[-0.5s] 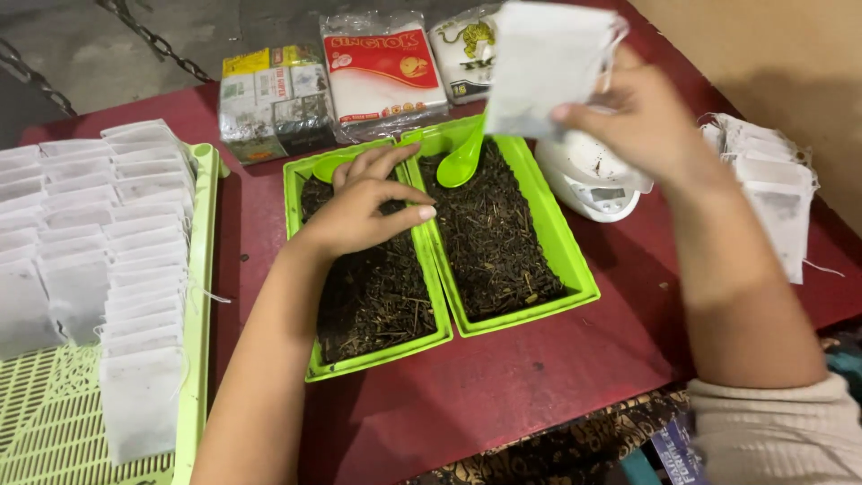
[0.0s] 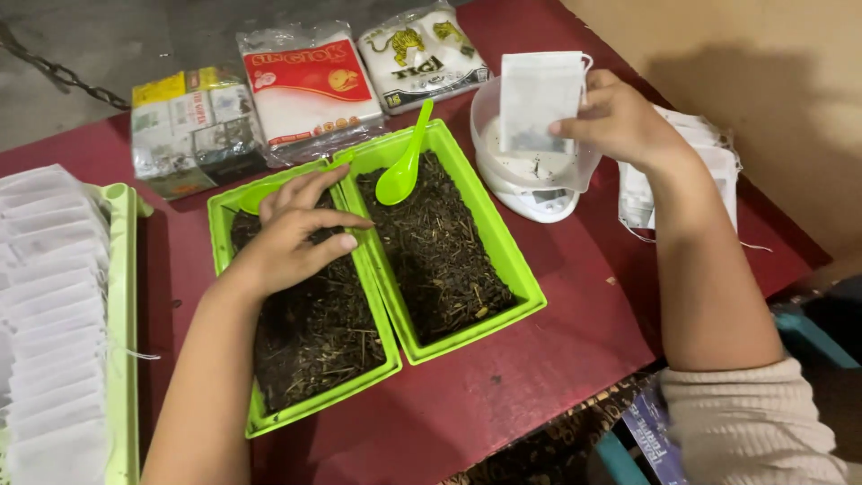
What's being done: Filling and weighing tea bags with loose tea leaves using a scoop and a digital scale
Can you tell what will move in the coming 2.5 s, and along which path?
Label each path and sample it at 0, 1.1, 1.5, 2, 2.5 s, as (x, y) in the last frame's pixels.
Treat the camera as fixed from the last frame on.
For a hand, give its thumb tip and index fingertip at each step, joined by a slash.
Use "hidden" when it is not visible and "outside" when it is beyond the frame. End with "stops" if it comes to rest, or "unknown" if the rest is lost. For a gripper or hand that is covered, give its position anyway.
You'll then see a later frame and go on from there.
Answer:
white filled drawstring tea bag: (540, 102) (525, 120) stops
right hand: (552, 130)/(553, 122) (584, 82)/(583, 66) (573, 89)/(569, 78) (571, 92)/(565, 85) (562, 101)/(560, 81)

